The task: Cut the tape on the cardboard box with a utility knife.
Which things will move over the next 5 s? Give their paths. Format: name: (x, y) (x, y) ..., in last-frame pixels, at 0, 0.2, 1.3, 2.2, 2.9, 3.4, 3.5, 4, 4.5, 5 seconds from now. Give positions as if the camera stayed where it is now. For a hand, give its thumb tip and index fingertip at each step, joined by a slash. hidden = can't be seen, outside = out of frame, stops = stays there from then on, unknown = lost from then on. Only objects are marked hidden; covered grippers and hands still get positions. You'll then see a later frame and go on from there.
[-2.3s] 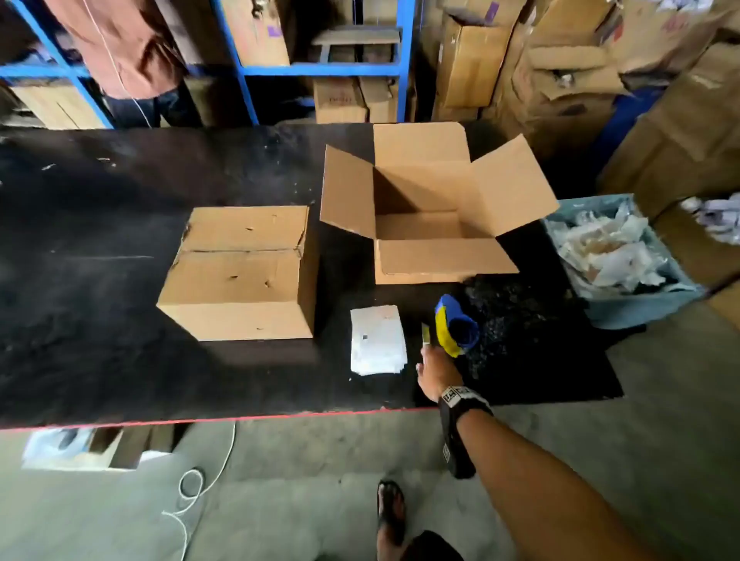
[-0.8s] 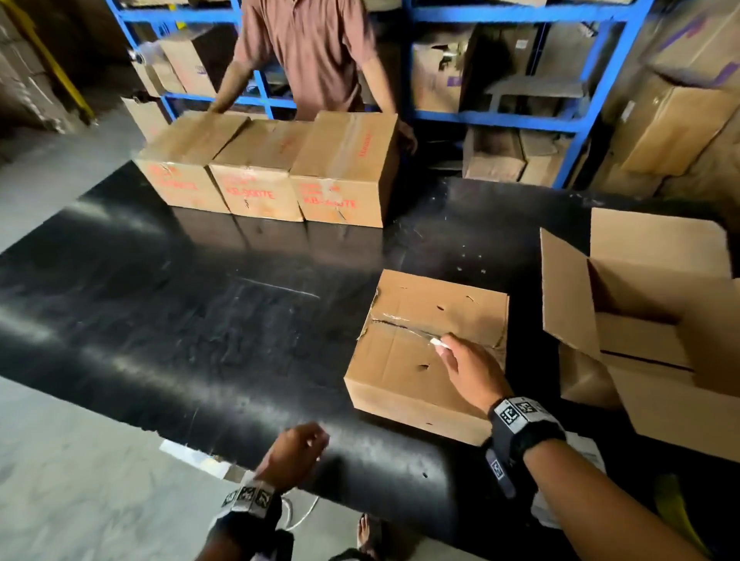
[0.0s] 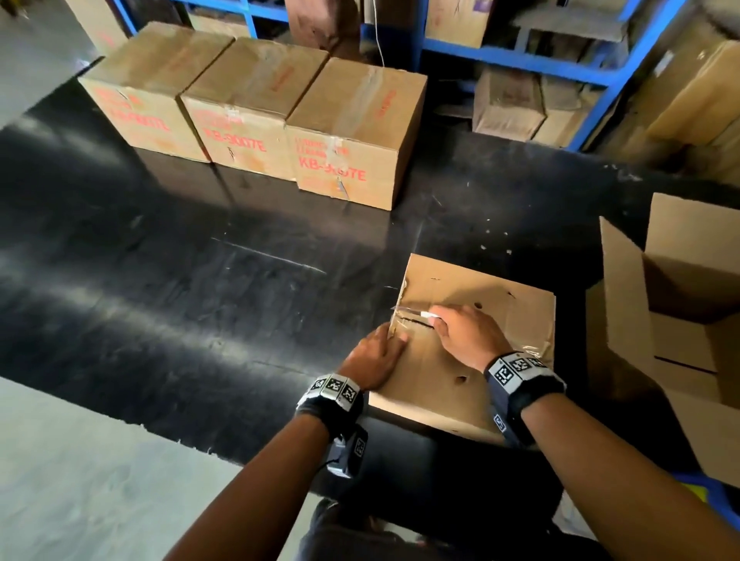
utility knife: (423, 313) (427, 314) (430, 324) (443, 327) (468, 337) (537, 354) (552, 358) (580, 369) (586, 372) (623, 375)
left hand: (405, 335)/(398, 327) (406, 334)/(399, 328) (421, 362)/(393, 321) (435, 368)/(407, 326) (434, 368)/(408, 325) (465, 375)/(443, 328) stops
right hand: (436, 315)/(432, 315) (440, 316)/(434, 313) (449, 325)/(447, 333) (469, 326)/(455, 327) (495, 335)/(481, 340) (554, 358)/(547, 363) (568, 363)/(563, 369) (604, 380)/(606, 394) (612, 379)/(614, 396) (650, 372)/(647, 380)

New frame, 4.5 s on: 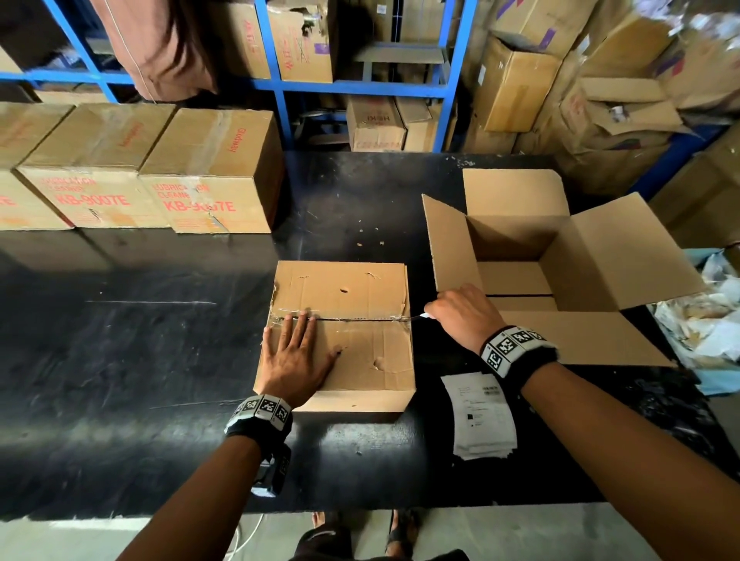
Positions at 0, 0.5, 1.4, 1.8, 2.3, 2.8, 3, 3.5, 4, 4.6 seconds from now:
utility knife: (424, 315) (443, 306) (429, 321) (422, 323) (417, 331) (408, 319) (373, 308) (292, 316) (263, 324) (262, 319)
left hand: (336, 349)/(314, 315) (337, 348)/(314, 316) (338, 348)/(315, 316) (339, 348)/(315, 315) (337, 350)/(314, 317) (332, 346)/(309, 318) (311, 351)/(293, 322) (270, 355)/(266, 341) (265, 358)/(274, 343) (265, 357)/(273, 345)
right hand: (444, 314)/(446, 327) (458, 298)/(459, 305) (441, 322)/(440, 322) (430, 326)/(431, 328) (422, 334)/(423, 338) (410, 323)/(416, 319) (376, 315)/(381, 308) (296, 319)/(301, 316) (263, 325)/(271, 320) (262, 322)/(265, 321)

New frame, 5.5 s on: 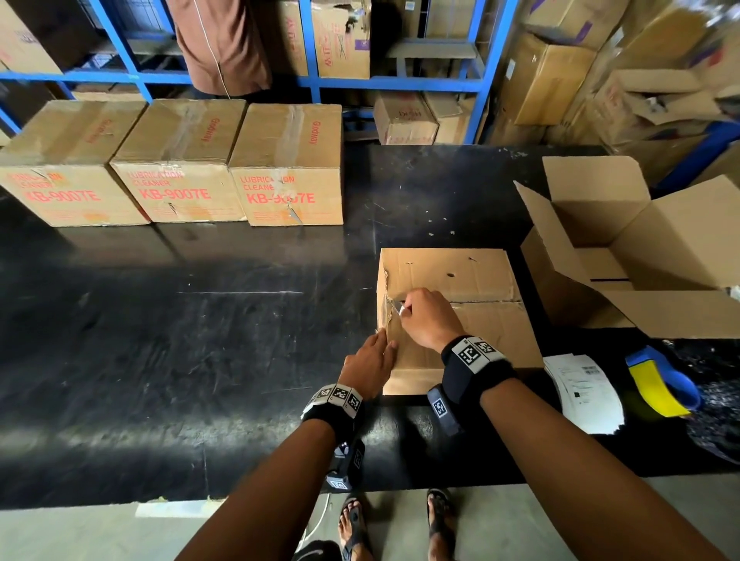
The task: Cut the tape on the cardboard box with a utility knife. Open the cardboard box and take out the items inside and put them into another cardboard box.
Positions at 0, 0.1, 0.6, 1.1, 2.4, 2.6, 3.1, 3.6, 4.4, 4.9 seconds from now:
utility knife: (400, 307) (399, 303) (397, 309) (397, 314) (500, 296) (557, 300) (560, 382) (541, 388) hidden hidden
left hand: (395, 341)/(388, 330) (396, 341)/(389, 329) (397, 342)/(389, 330) (394, 342)/(388, 328) (427, 335)/(385, 313) (429, 334)/(382, 312) (429, 336)/(383, 314) (431, 334)/(385, 311) (402, 313)/(388, 311) (410, 304)/(405, 309)
right hand: (403, 309)/(406, 313) (402, 305)/(405, 308) (400, 311)/(403, 315) (406, 317)/(407, 326) (494, 299)/(489, 304) (543, 306)/(535, 318) (541, 393)/(546, 391) (526, 393)/(535, 395) (526, 311)/(520, 310) (529, 312)/(531, 306)

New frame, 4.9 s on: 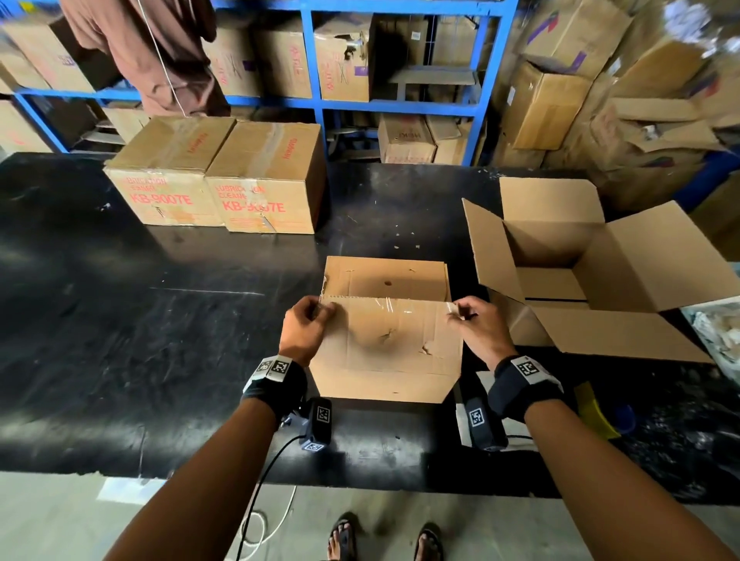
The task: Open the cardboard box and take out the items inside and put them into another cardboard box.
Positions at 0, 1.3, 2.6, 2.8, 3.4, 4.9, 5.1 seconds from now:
worn taped cardboard box: (386, 331) (387, 356) (378, 334) (377, 333) (379, 338) (337, 344) (337, 331)
left hand: (331, 306)/(328, 311) (365, 345)/(368, 344) (314, 297)/(324, 290) (280, 299)/(283, 291) (323, 338)/(316, 338) (292, 302)/(284, 295) (323, 310)/(308, 300)
right hand: (447, 321)/(449, 315) (418, 317)/(420, 299) (407, 254)/(406, 257) (408, 265)/(400, 254) (386, 321)/(391, 319) (372, 297)/(385, 299) (350, 303)/(360, 306)

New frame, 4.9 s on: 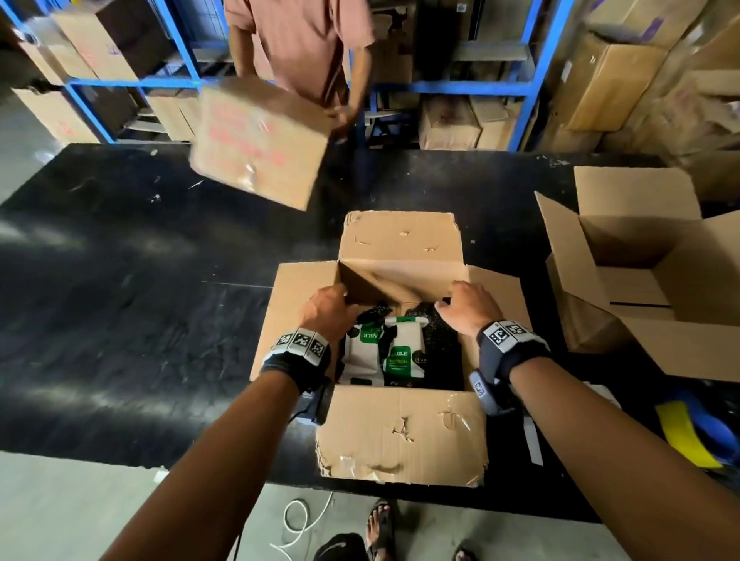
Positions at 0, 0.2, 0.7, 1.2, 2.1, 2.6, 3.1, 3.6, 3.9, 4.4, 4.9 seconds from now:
worn taped cardboard box: (400, 349) (398, 331) stops
white and green packet: (364, 352) (364, 352) (379, 342) (381, 342) (393, 278) (585, 201) (661, 250) (624, 285) (611, 288) (605, 296) (605, 296)
white and green packet: (405, 349) (405, 349) (401, 356) (415, 353) (448, 282) (639, 230) (685, 262) (636, 296) (631, 309) (650, 300) (650, 300)
left hand: (356, 305)/(345, 298) (385, 313)/(367, 301) (382, 334)/(384, 303) (389, 336)/(349, 308) (412, 256)/(388, 253) (585, 196)/(551, 183) (658, 245)/(601, 214) (613, 284)/(571, 259) (604, 291)/(566, 271) (618, 262)/(573, 245) (723, 262)/(675, 250)
right hand: (440, 302)/(453, 304) (414, 307)/(426, 311) (399, 331)/(411, 330) (389, 337)/(415, 301) (437, 270)/(454, 253) (627, 214)/(646, 207) (680, 245)/(689, 235) (632, 277)/(637, 274) (627, 291)/(631, 281) (641, 268)/(643, 265) outside

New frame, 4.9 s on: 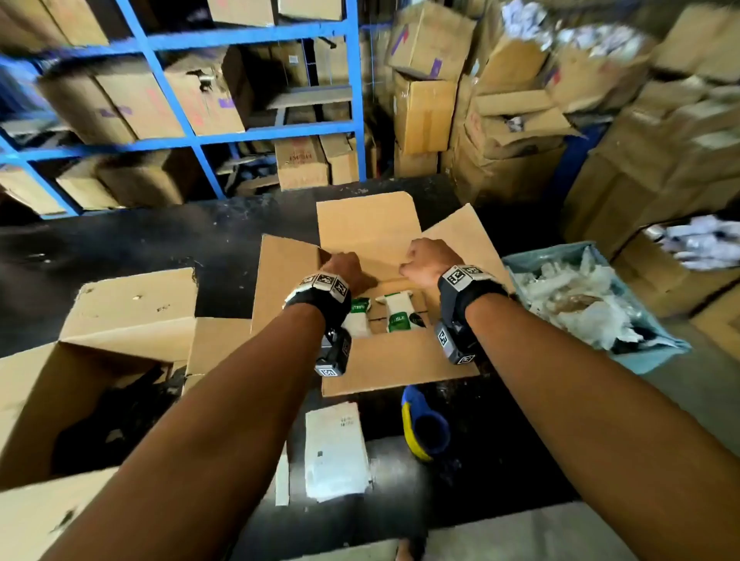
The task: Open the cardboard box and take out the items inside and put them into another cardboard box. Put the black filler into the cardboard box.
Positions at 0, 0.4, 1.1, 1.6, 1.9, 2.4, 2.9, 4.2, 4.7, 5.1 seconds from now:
black bubble wrap filler: (520, 422) (520, 422) (500, 428) (485, 422) (495, 426) (547, 370) (430, 287) (411, 289) (418, 304) (418, 304)
left hand: (381, 278)/(358, 271) (493, 349)/(474, 322) (475, 452)/(474, 371) (479, 417)/(472, 404) (488, 407)/(484, 399) (545, 330)/(531, 321) (421, 248)/(405, 245) (407, 290)/(392, 271) (519, 374)/(505, 361) unknown
right hand: (404, 268)/(412, 258) (544, 344)/(554, 331) (525, 481)/(507, 390) (505, 433)/(490, 388) (511, 415)/(499, 395) (558, 326)/(547, 329) (433, 245)/(418, 244) (428, 271)/(425, 260) (529, 350)/(527, 345) (500, 523)/(471, 465)

